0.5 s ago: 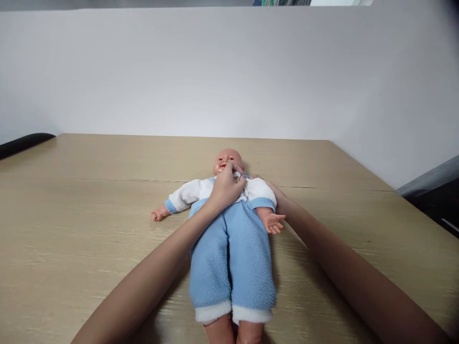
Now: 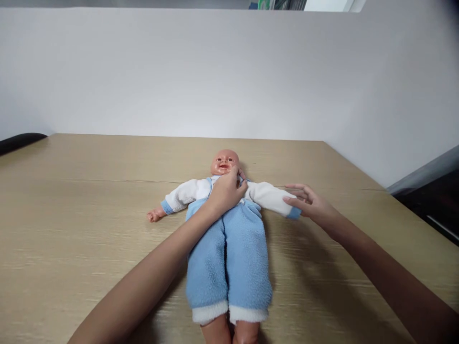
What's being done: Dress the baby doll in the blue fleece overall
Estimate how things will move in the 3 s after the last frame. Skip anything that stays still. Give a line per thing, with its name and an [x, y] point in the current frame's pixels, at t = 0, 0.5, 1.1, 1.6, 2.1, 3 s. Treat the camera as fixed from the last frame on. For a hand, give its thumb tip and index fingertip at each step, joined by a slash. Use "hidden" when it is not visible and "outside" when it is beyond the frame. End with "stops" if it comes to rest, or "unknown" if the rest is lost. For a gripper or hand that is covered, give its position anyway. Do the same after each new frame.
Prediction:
left hand: [244, 183]/[244, 179] [246, 181]/[243, 177] [209, 193]/[210, 190] [202, 189]/[200, 193] [270, 210]/[273, 188] [238, 171]/[234, 163]
right hand: [282, 196]/[284, 188] [288, 203]/[289, 197] [253, 198]/[257, 209] [276, 207]/[279, 200] [286, 212]/[294, 200] [245, 220]/[238, 206]

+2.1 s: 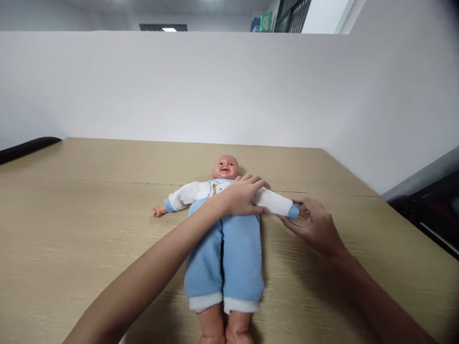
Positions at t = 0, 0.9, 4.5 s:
baby doll in blue fleece overall: [225, 226] [219, 222] [206, 217]
left hand: [265, 212]/[269, 191] [235, 175]/[232, 168] [200, 152]/[207, 156]
right hand: [280, 215]/[287, 203] [242, 221]/[235, 207] [271, 225]/[282, 244]

